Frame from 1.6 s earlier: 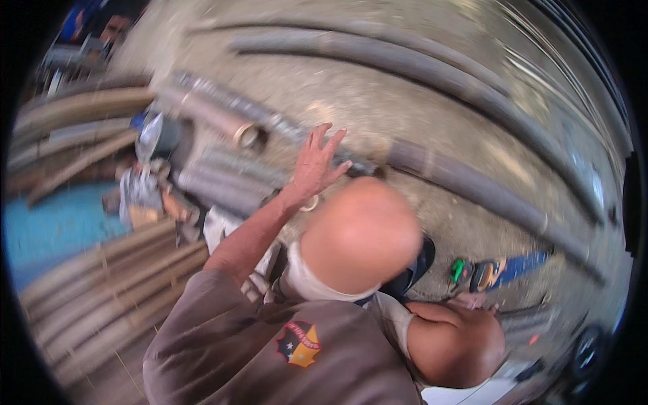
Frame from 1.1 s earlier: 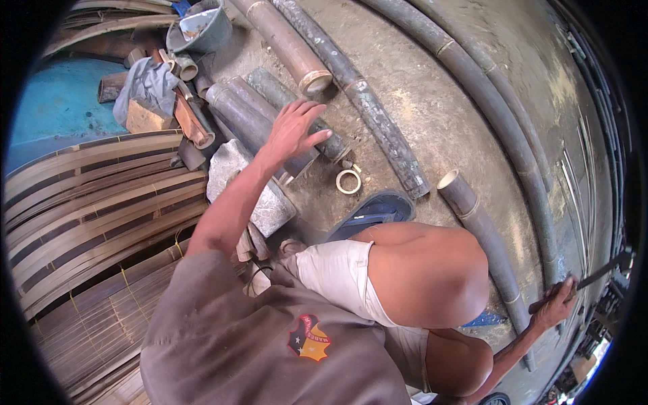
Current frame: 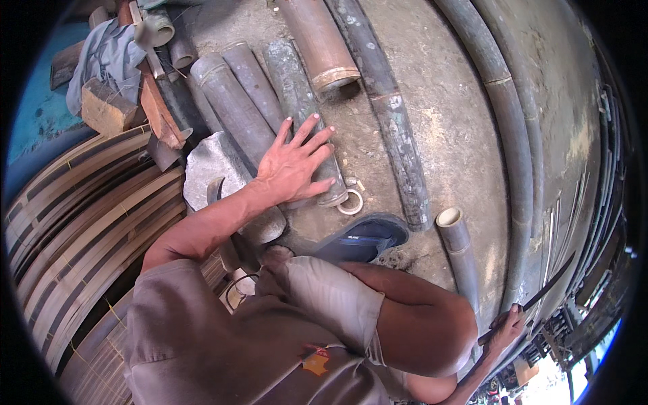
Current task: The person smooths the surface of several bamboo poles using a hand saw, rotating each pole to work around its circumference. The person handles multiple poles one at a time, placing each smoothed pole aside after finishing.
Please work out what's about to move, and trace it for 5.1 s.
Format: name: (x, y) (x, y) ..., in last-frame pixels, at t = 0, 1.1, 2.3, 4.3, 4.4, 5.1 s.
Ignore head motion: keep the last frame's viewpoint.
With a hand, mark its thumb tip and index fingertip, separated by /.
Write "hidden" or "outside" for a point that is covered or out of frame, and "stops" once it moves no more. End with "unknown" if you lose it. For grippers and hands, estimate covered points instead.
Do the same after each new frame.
machete: (535, 299) (537, 295) (531, 303) (521, 323) stops
short mottled bamboo tube: (301, 113) (284, 117) (289, 116) (273, 25) stops
left hand: (329, 180)/(331, 147) (323, 179)/(326, 157) (318, 169)/(324, 149) (312, 116)/(307, 89) (317, 123)/(310, 96) (325, 119)/(324, 86)
right hand: (516, 306)/(511, 310) (522, 306)/(512, 313) (512, 313)/(509, 316) (501, 329)/(502, 324) stops

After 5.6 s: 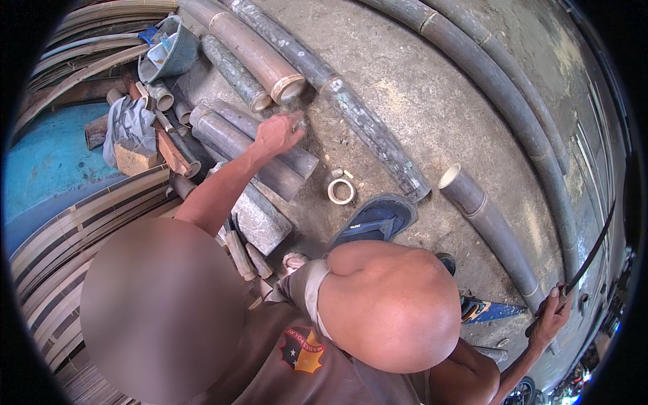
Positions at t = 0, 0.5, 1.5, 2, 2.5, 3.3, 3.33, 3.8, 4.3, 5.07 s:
machete: (579, 275) (580, 270) (578, 266) (574, 269) (575, 270) (570, 268) (571, 270) (572, 272) (584, 273) (484, 278)
medium-length dark bamboo pole: (503, 238) (503, 238) (503, 238) (503, 238) (503, 238) (503, 238) (503, 238) (503, 238) (503, 238) (528, 274)
left hand: (301, 133)/(296, 116) (285, 142)/(286, 124) (313, 156)/(309, 133) (313, 166)/(313, 135) (311, 158)/(309, 143) (316, 167)/(317, 141) (315, 166)/(314, 140) (327, 131)/(335, 113) (329, 132)/(333, 114) (446, 198)/(473, 174)
right hand: (556, 289)/(558, 283) (556, 288)/(557, 282) (554, 285)/(555, 281) (552, 287)/(554, 281) (551, 288)/(553, 283) (548, 288)/(550, 284) (548, 288)/(550, 284) (547, 290)/(549, 286) (555, 293)/(562, 287) (465, 289)/(462, 297)

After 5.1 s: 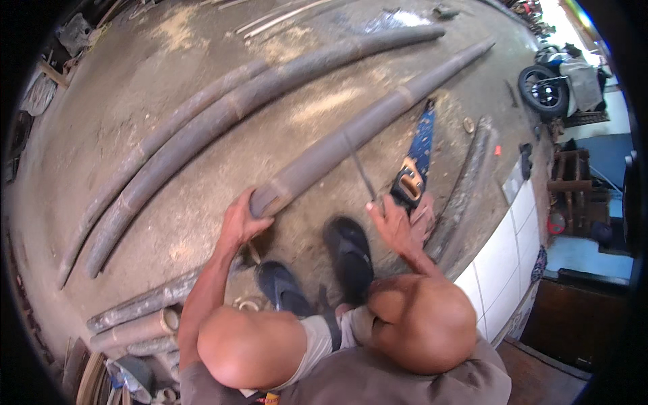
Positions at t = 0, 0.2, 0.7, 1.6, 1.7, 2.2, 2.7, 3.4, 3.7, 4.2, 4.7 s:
machete: (366, 180) (337, 182) (363, 160) (405, 144) (337, 186) (328, 194) (337, 187) (354, 185) (362, 157) (358, 153) (392, 143)
medium-length dark bamboo pole: (370, 122) (391, 120) (411, 121) (412, 120) (409, 120) (412, 115) (410, 115) (402, 120) (400, 117) (397, 115) (398, 112)
left hand: (269, 222)/(254, 187) (320, 197)/(305, 170) (344, 202)/(326, 169) (337, 194)/(326, 174) (335, 192)/(326, 174) (321, 183)/(329, 185) (310, 175)/(333, 190) (312, 176)/(330, 186) (305, 169)/(333, 190) (302, 169)/(336, 190) (304, 173)/(327, 188)
right hand: (369, 208)/(383, 207) (352, 209)/(368, 205) (376, 199)/(389, 197) (394, 194)/(395, 185) (389, 199)/(391, 191) (376, 206)/(380, 200) (370, 201)/(385, 198) (373, 201)/(391, 202) (366, 200)/(387, 198) (363, 204)/(379, 195) (381, 191)/(398, 191)

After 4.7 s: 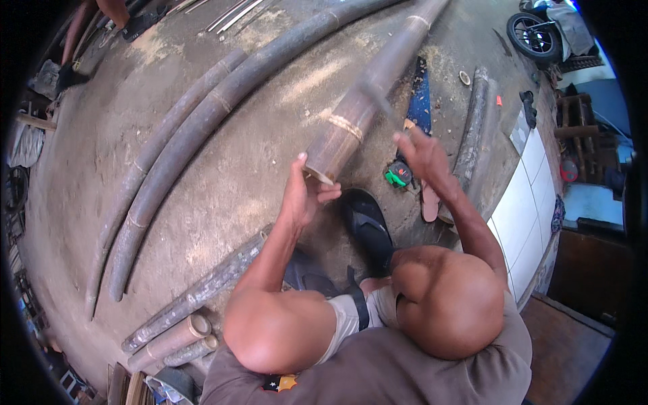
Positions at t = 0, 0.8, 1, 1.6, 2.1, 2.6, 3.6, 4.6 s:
machete: (383, 106) (336, 151) (341, 139) (320, 173) (324, 173) (356, 134) (369, 131) (359, 131)
medium-length dark bamboo pole: (383, 73) (379, 78) (375, 78) (377, 79) (383, 70) (382, 72) (396, 68) (388, 68)
right hand: (381, 157)/(399, 153) (368, 166)/(383, 159) (367, 172)/(383, 164) (363, 170)/(380, 166) (366, 175)/(370, 167) (363, 169)/(381, 161) (364, 173)/(381, 163) (368, 160)/(387, 161)

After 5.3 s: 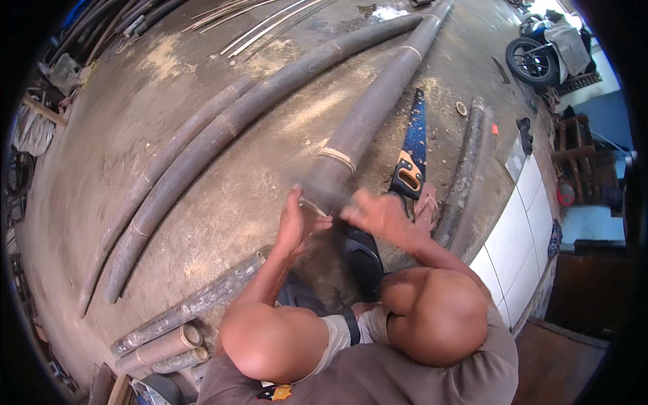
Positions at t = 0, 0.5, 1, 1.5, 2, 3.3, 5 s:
machete: (324, 189) (327, 187) (326, 180) (341, 170) (347, 156) (370, 172) (349, 160)
medium-length dark bamboo pole: (377, 101) (377, 100) (373, 97) (375, 100) (373, 102) (300, 103) (300, 103)
long thick gray bamboo pole: (225, 125) (225, 125) (225, 125) (225, 125) (225, 125) (225, 125) (237, 76)
left hand: (293, 184)/(314, 194) (287, 183)/(318, 195) (280, 184)/(317, 197) (281, 185)/(323, 200) (286, 188)/(323, 200) (171, 188)/(145, 176) (128, 260)/(91, 241)
right hand: (352, 203)/(368, 199) (351, 206)/(369, 198) (350, 198)/(365, 195) (360, 188)/(374, 192) (366, 184)/(375, 187) (380, 175)/(383, 185) (259, 59)/(231, 67)

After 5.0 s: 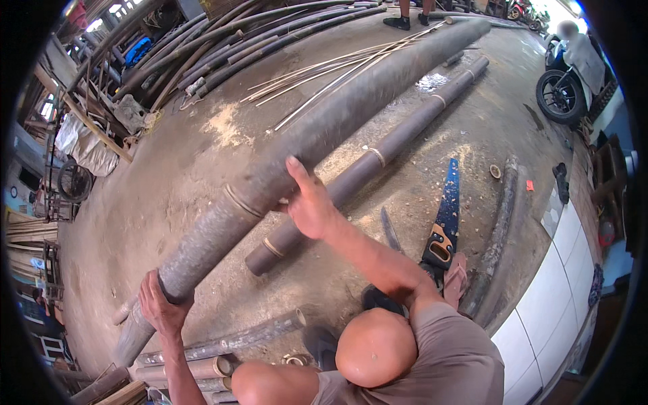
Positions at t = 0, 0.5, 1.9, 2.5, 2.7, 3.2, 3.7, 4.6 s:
machete: (392, 238) (392, 238) (392, 238) (392, 238) (392, 238) (392, 238) (392, 238) (415, 223)
long thick gray bamboo pole: (278, 172) (69, 211) (131, 272) (218, 304) (233, 305) (254, 287) (277, 291) (273, 290)
left hand: (183, 290)/(155, 268) (61, 207)/(38, 198) unknown

